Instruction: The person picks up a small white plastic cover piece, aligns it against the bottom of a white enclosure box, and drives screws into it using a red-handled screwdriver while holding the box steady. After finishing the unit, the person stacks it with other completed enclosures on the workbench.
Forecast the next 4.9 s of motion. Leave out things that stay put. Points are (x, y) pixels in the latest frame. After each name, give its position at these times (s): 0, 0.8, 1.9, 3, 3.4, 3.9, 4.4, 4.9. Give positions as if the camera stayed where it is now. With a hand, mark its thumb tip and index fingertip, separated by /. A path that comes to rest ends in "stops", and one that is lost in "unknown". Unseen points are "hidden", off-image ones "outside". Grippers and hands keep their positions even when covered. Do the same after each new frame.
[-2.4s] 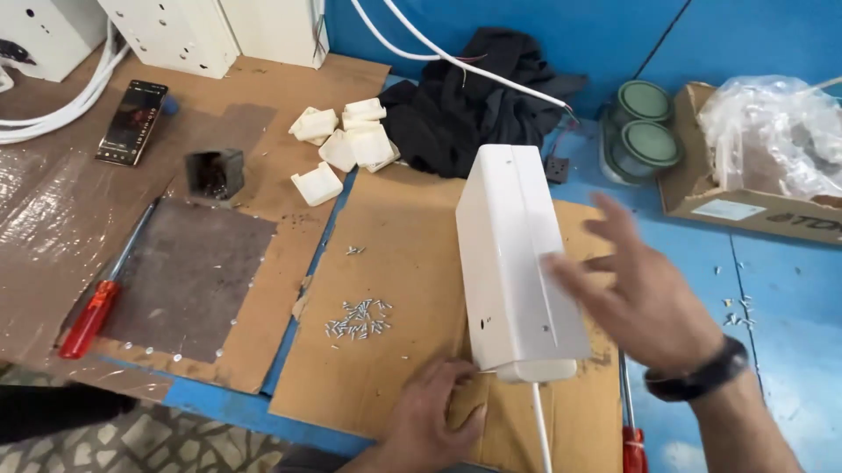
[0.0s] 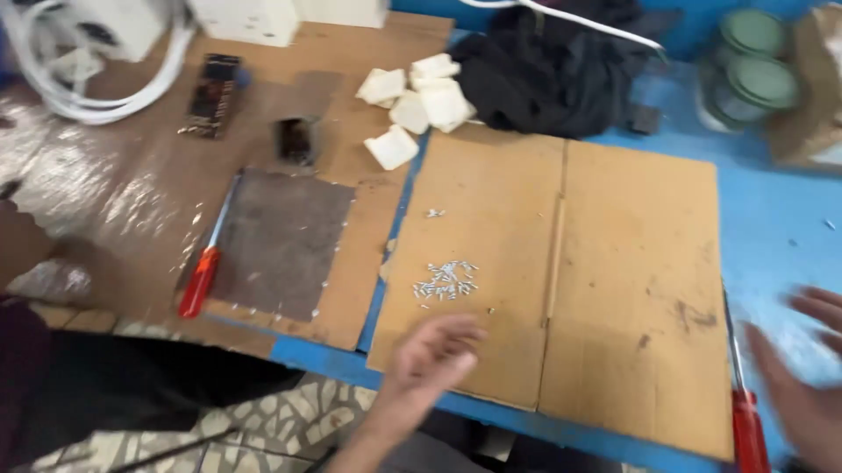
white enclosure box with cable: (345, 12) (345, 12) hidden outside outside (693, 181) (703, 251) outside
left hand: (470, 359)/(474, 324) (454, 130)/(448, 107) unknown
right hand: (734, 332)/(777, 306) (577, 244)/(587, 233) (566, 217)/(570, 218) (558, 212)/(562, 216) (564, 211)/(569, 213) (750, 204)/(710, 193) (788, 225)/(780, 228) outside

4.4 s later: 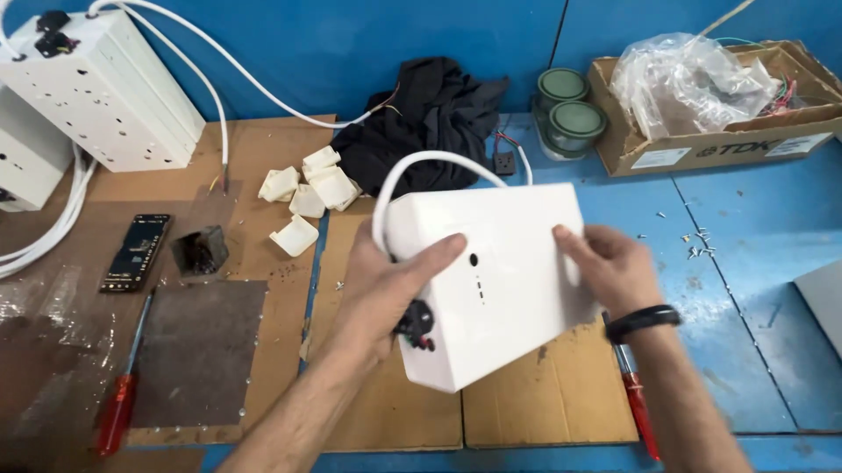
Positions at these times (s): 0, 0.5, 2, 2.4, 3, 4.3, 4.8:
white enclosure box with cable: (493, 279) (619, 266) (689, 238) (515, 293) (518, 303) stops
small white plastic cover: (293, 235) (293, 235) (293, 235) (293, 235) (293, 235) (404, 462) (390, 438)
left hand: (444, 234)/(425, 214) (490, 304)/(536, 302) unknown
right hand: (567, 233)/(572, 234) (621, 295)/(677, 254) (788, 299)/outside (511, 305)/(550, 235) (535, 331)/(561, 291) (386, 456)/(399, 404) (384, 357)/(384, 347)

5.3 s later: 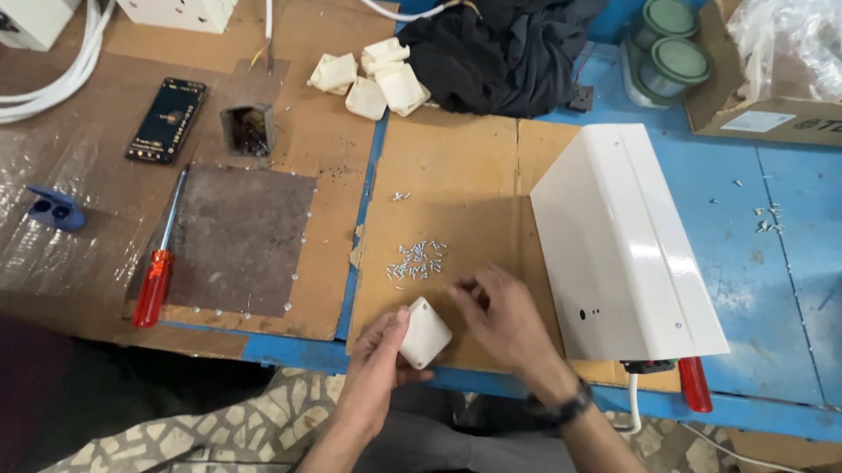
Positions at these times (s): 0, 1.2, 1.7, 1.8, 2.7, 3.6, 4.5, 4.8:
small white plastic cover: (422, 334) (397, 315) (478, 329) (490, 332) (762, 454) (813, 437) outside outside
red-handled screwdriver: (692, 378) (692, 378) (692, 378) (692, 378) (692, 378) (772, 449) outside outside
left hand: (399, 316)/(422, 323) (382, 305)/(408, 304) (428, 304)/(450, 301) (434, 309)/(455, 303) (574, 391)/(600, 420) (610, 396)/(613, 403) (644, 405)/(624, 389) (665, 412)/(639, 386)
right hand: (453, 290)/(458, 284) (456, 276)/(467, 273) (469, 351)/(476, 344) (473, 352)/(484, 347) (642, 435)/(628, 417) outside/(746, 452) outside outside

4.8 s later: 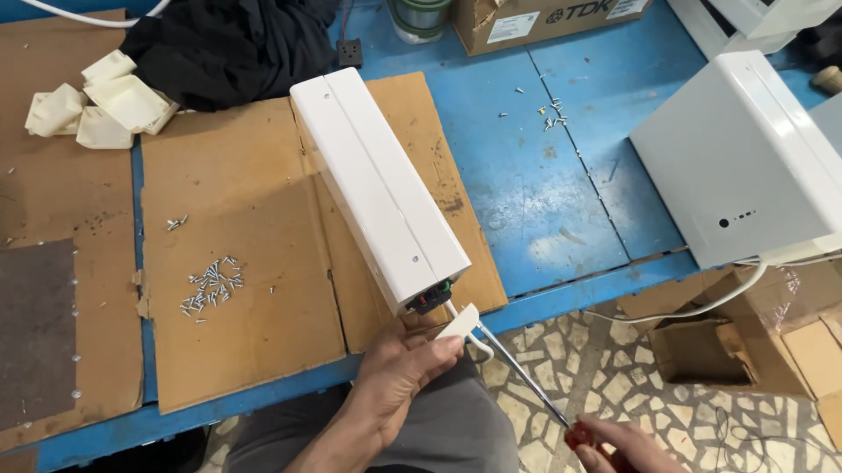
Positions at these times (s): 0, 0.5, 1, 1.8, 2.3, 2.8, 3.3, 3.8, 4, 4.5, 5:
small white plastic cover: (458, 326) (444, 297) (447, 291) (447, 291) (446, 290) (446, 285) (451, 268) (455, 273) (454, 272) stops
red-handled screwdriver: (559, 417) (541, 398) (542, 397) (555, 401) (555, 407) (564, 400) (579, 355) (572, 366) (572, 365) (563, 366) (563, 363)
left hand: (452, 341)/(442, 323) (456, 302)/(444, 296) (461, 297)/(448, 297) (438, 302)/(441, 296) (429, 304)/(437, 298) (429, 297)/(440, 292) (433, 282)/(446, 280) (430, 284)/(448, 279) stops
right hand: (586, 446)/(600, 418) (563, 427)/(568, 402) (565, 424)/(568, 402) (583, 436)/(583, 414) (595, 428)/(577, 427) (572, 435)/(586, 416) (600, 394)/(607, 371) (602, 372)/(597, 388) (585, 400)/(589, 381) (578, 376)/(575, 386) (572, 408)/(585, 373)

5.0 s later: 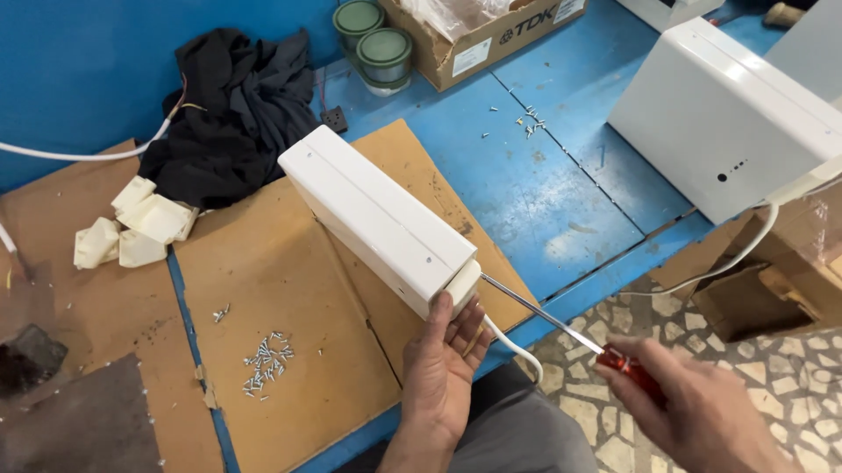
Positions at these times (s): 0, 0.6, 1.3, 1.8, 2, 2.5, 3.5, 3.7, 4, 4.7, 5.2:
red-handled screwdriver: (592, 347) (597, 339) (562, 393) (540, 384) (550, 384) (564, 381) (577, 362) (577, 364) (566, 362) (568, 369) (556, 378)
left hand: (443, 298)/(460, 294) (440, 298)/(457, 294) (438, 295)/(458, 293) (443, 296)/(457, 291) (444, 297)/(462, 295) (440, 299)/(462, 294) (442, 319)/(438, 300) (439, 319)/(438, 301) (438, 317)/(442, 300) (428, 319)/(447, 309) (465, 323)/(481, 324)
right hand: (612, 386)/(614, 350) (619, 372)/(625, 338) (582, 412)/(586, 398) (555, 408)/(561, 392) (560, 400)/(572, 379) (572, 394)/(582, 372) (603, 379)/(596, 370) (599, 380)/(596, 371) (582, 381)/(587, 356) (579, 386)/(587, 365) (573, 414)/(573, 379)

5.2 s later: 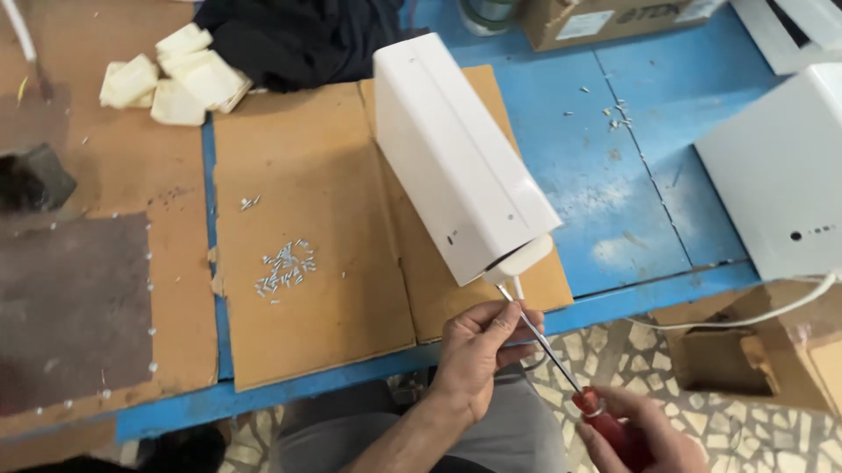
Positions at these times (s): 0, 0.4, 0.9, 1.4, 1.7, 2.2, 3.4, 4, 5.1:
red-handled screwdriver: (572, 384) (560, 395) (560, 382) (557, 381) (547, 380) (552, 388) (539, 387) (546, 371) (560, 233)
left hand: (512, 306)/(528, 312) (514, 303)/(527, 311) (514, 293)/(526, 308) (537, 316)/(526, 319) (480, 42)/(463, 31) (460, 48)/(449, 42) (445, 48)/(443, 35) (414, 54)/(381, 29) (391, 50)/(368, 47)
right hand: (581, 424)/(588, 390) (594, 425)/(571, 422) (572, 410)/(573, 390) (567, 419)/(578, 396) (561, 406)/(562, 398) (574, 400)/(560, 410) (563, 397)/(539, 411) (564, 393)/(557, 390) (489, 274)/(554, 231)

